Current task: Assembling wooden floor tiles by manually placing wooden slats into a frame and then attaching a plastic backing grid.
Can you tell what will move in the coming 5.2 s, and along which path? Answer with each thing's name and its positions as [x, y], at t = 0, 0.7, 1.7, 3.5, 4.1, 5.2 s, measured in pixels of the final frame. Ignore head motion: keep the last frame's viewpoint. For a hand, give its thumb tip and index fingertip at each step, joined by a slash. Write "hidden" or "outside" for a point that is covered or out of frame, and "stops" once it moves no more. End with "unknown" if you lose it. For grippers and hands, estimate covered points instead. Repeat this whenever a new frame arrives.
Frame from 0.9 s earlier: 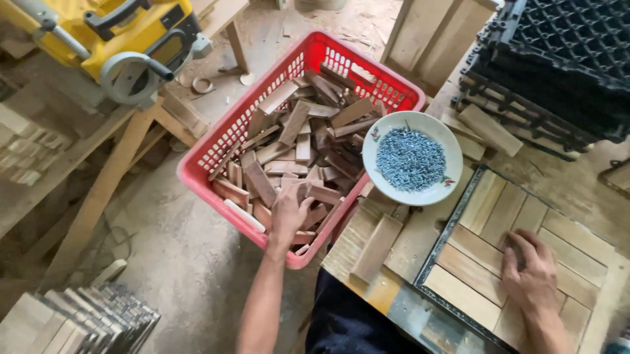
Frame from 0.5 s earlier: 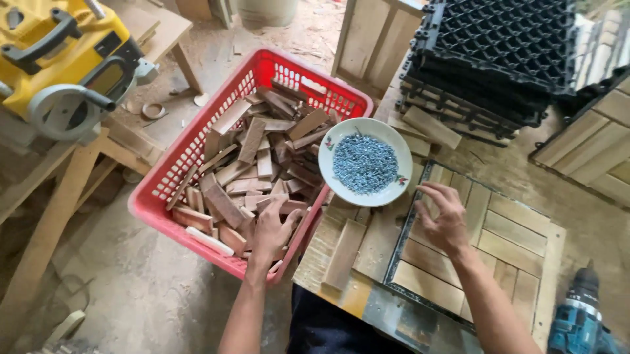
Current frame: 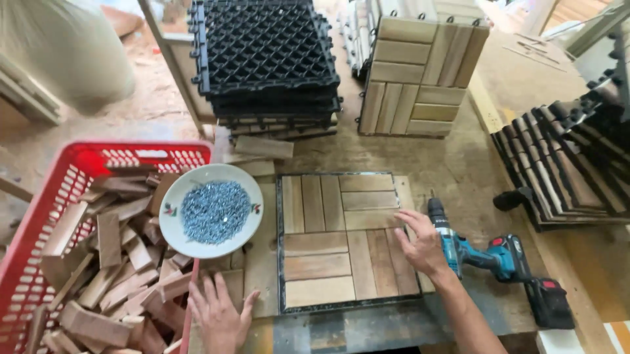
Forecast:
black plastic backing grid: [264, 44] [264, 44] [352, 135] [316, 317] [345, 315] [347, 239]
left hand: [256, 291]/[217, 273] [278, 280]/[234, 263] [282, 278]/[244, 250] [237, 325]/[226, 300] [269, 304]/[255, 280] [285, 198]/[281, 202]
right hand: [396, 230]/[394, 215] [320, 114]/[323, 92] [357, 213]/[369, 188] [358, 197]/[358, 175] [375, 174]/[382, 158] [387, 192]/[393, 179]

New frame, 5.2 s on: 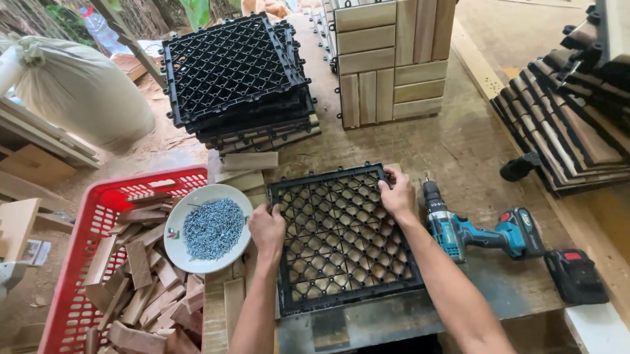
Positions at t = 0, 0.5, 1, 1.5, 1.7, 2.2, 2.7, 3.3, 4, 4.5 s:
left hand: [276, 205]/[274, 210] [273, 201]/[275, 206] [269, 187]/[274, 200] [272, 192]/[277, 201] [267, 189]/[270, 192] [267, 189]/[274, 191] [267, 186]/[277, 195] [268, 187]/[272, 190] [269, 190]/[273, 190] [274, 200]/[274, 187]
right hand: [381, 182]/[385, 169] [381, 170]/[383, 170] [383, 170]/[384, 171] [382, 170]/[383, 172] [383, 170]/[384, 171] [383, 171]/[384, 173] [375, 165]/[381, 166] [375, 167]/[383, 167] [385, 166]/[385, 163] [385, 165]/[384, 163]

